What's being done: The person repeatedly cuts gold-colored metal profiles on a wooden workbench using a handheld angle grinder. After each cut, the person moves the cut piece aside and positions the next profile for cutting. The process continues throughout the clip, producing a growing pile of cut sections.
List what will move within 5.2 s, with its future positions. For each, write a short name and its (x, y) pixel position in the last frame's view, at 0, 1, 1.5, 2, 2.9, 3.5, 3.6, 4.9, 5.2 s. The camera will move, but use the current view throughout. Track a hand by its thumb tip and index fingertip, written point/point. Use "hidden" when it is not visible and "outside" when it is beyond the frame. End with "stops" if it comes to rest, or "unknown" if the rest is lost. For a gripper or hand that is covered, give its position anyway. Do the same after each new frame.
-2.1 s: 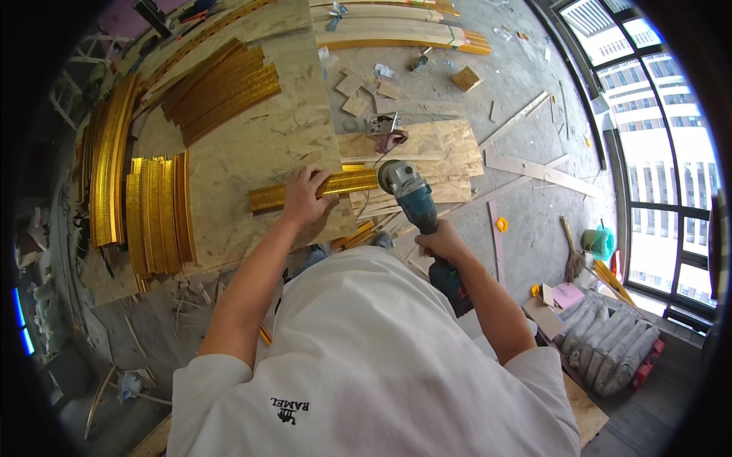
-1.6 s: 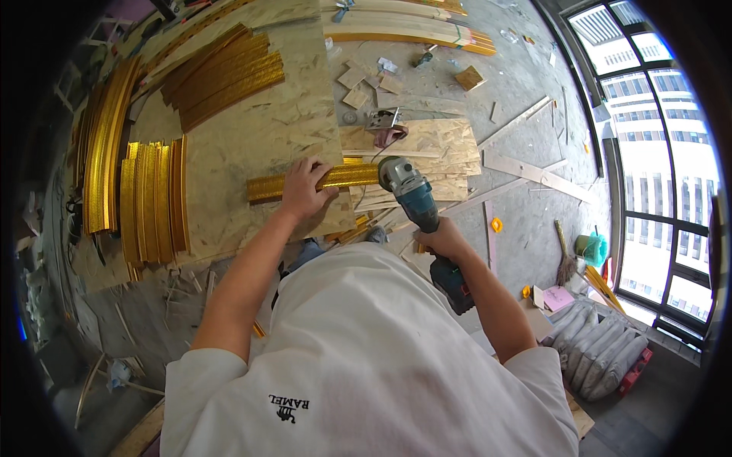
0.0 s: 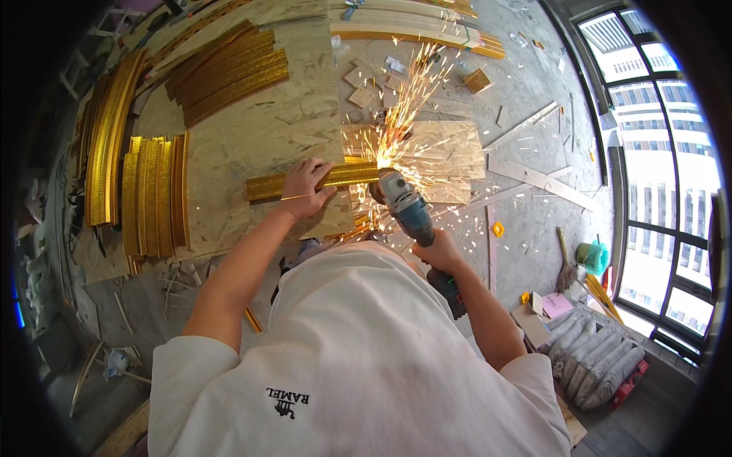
teal cordless angle grinder: (416, 221) (417, 210) (408, 214) (406, 212) (402, 186) (450, 206) (448, 207) (422, 206) (421, 204)
short gold metal profile: (313, 179) (313, 179) (311, 179) (311, 180) (313, 179) (295, 164) (293, 164) (318, 181) (317, 182)
left hand: (336, 189)/(332, 163) (308, 149)/(302, 149) (310, 151)/(304, 150) (314, 154)/(307, 158) (315, 157)/(308, 158) (295, 168)/(288, 146) (293, 170)/(288, 147) (337, 190)/(324, 169) (337, 192)/(324, 169)
right hand: (415, 247)/(419, 243) (409, 237)/(415, 236) (404, 242)/(411, 238) (403, 238)/(410, 236) (397, 211)/(403, 211) (435, 224)/(436, 224) (435, 226)/(436, 226) (415, 232)/(422, 232) (415, 231)/(422, 231)

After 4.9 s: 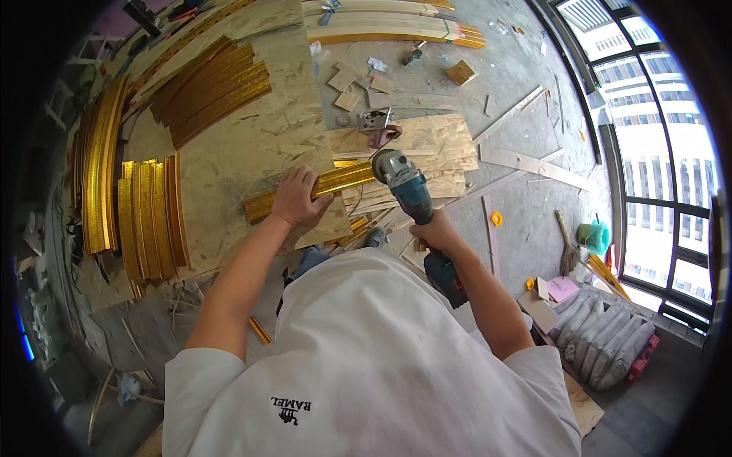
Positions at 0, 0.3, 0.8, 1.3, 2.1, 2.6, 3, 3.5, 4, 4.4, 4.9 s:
teal cordless angle grinder: (416, 203) (415, 201) (416, 203) (416, 206) (410, 209) (408, 208) (406, 206) (405, 200) (428, 171) (459, 217) (455, 218)
short gold metal profile: (311, 189) (310, 189) (311, 190) (310, 189) (310, 189) (310, 189) (309, 188) (308, 190) (299, 172) (218, 64) (218, 64)
short gold metal profile: (177, 211) (177, 211) (177, 211) (177, 211) (177, 211) (177, 211) (177, 211) (177, 211) (177, 211) (177, 211) (269, 202)
left hand: (331, 196)/(316, 175) (330, 197)/(316, 176) (331, 197)/(317, 175) (332, 198)/(317, 175) (331, 197)/(318, 176) (331, 198)/(319, 175) (332, 197)/(319, 176) (332, 198)/(318, 178) (316, 182)/(310, 159) (212, 150)/(198, 143) (277, 206)/(267, 201)
right hand: (412, 230)/(419, 229) (411, 229)/(419, 228) (413, 231)/(421, 230) (414, 233)/(420, 235) (410, 238)/(416, 237) (408, 237)/(411, 233) (406, 233)/(410, 231) (403, 228)/(409, 228) (415, 196)/(421, 195) (444, 233)/(448, 232) (441, 238)/(444, 238)

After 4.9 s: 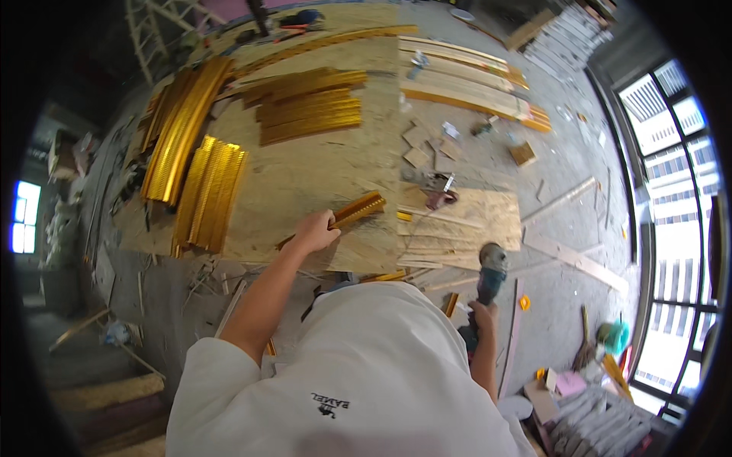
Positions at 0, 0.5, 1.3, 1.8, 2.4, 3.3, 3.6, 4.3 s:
teal cordless angle grinder: (488, 288) (473, 287) (456, 269) (455, 265) (455, 265) (451, 270) (448, 270) (447, 263)
short gold metal profile: (333, 222) (357, 222) (369, 227) stops
left hand: (337, 229)/(328, 222) (354, 217)/(354, 211) (388, 240)/(382, 215) stops
right hand: (471, 302)/(473, 303) (460, 305)/(461, 305) (445, 292)/(450, 294) (444, 290)/(450, 291) (448, 290)/(454, 292) (446, 296)/(450, 296) (443, 297)/(447, 296) (439, 286)/(442, 286)

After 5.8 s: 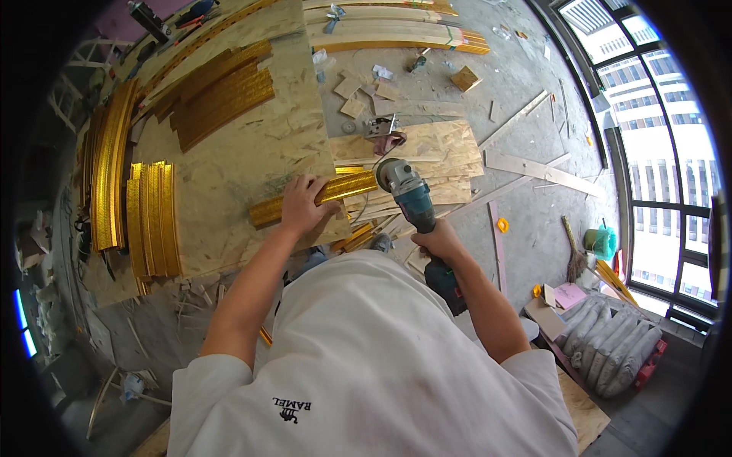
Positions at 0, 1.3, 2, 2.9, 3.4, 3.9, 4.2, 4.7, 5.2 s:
teal cordless angle grinder: (419, 210) (419, 217) (411, 219) (406, 209) (426, 178) (458, 248) (459, 253) (448, 259) (442, 238)
short gold metal profile: (313, 198) (316, 199) (315, 199) (315, 199) (307, 175) (209, 78) stops
short gold metal profile: (168, 221) (168, 221) (168, 221) (168, 221) (168, 221) (168, 221) (168, 222) (229, 201) (309, 192)
left hand: (337, 205)/(326, 180) (337, 205)/(327, 181) (337, 206)/(328, 180) (336, 205)/(327, 181) (317, 186)/(316, 159) (198, 185)/(182, 180) (181, 227)/(163, 222) (247, 203)/(235, 184) (321, 199)/(320, 175)
right hand: (413, 238)/(420, 240) (417, 244)/(422, 244) (411, 247)/(417, 245) (406, 237)/(411, 235) (415, 203)/(420, 203) (445, 269)/(447, 270) (440, 276)/(444, 277) (439, 278)/(443, 280) (431, 258)/(435, 259)

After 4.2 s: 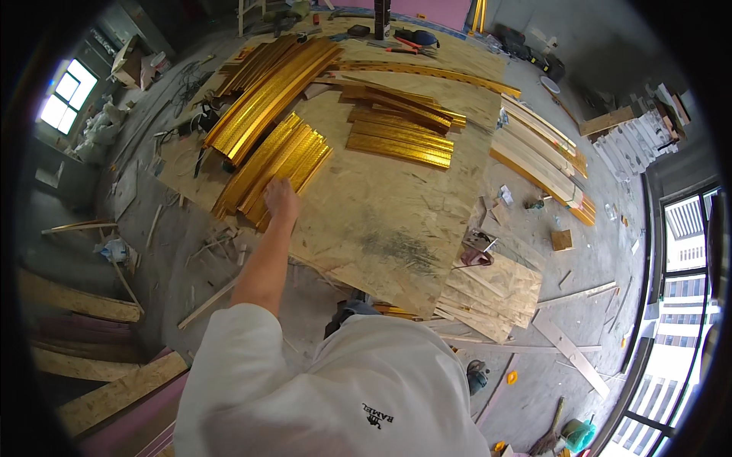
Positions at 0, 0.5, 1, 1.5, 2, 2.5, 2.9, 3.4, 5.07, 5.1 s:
teal cordless angle grinder: (475, 379) (468, 379) (477, 362) (481, 336) (479, 335) (479, 338) (478, 338) (475, 340) stops
short gold metal profile: (294, 186) (364, 222) (430, 267) (429, 275) stops
left hand: (294, 197)/(282, 178) (366, 231)/(369, 209) (424, 275)/(437, 257) (430, 288)/(439, 266) stops
right hand: (448, 388)/(450, 391) (452, 389)/(452, 392) (459, 371)/(460, 373) (465, 353)/(468, 355) (465, 356)/(468, 357) (466, 359)/(468, 359) (464, 359)/(466, 360) (461, 361)/(464, 361) (458, 356)/(461, 355) (458, 355)/(461, 355)

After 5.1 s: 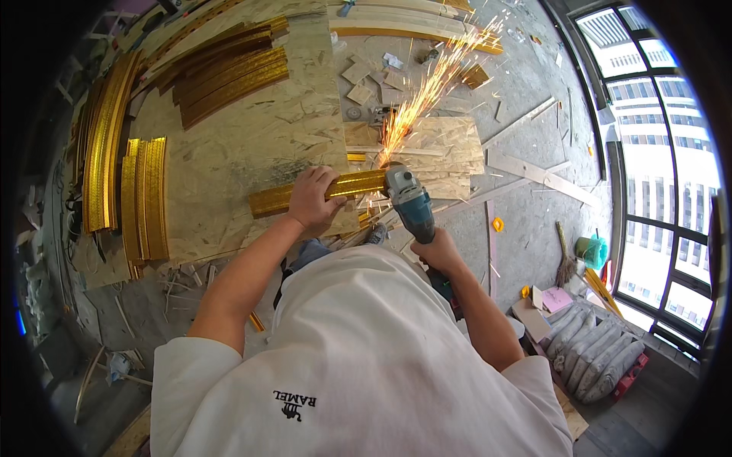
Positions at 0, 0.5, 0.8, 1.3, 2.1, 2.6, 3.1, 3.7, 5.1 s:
teal cordless angle grinder: (417, 218) (415, 208) (438, 184) (445, 213) (425, 208) (422, 213) (424, 214) (424, 217) (417, 221)
short gold metal profile: (319, 191) (318, 192) (311, 186) (296, 166) (318, 182) stops
left hand: (346, 200)/(337, 176) (345, 201)/(338, 177) (318, 195)/(320, 170) (295, 179)/(303, 151) (339, 193)/(330, 167) stops
right hand: (414, 246)/(419, 243) (410, 234)/(414, 233) (423, 206)/(425, 208) (432, 234)/(434, 235) (418, 234)/(424, 235) (417, 240)/(423, 242) (420, 242)/(424, 241) (420, 246)/(424, 247) (412, 248)/(416, 245)

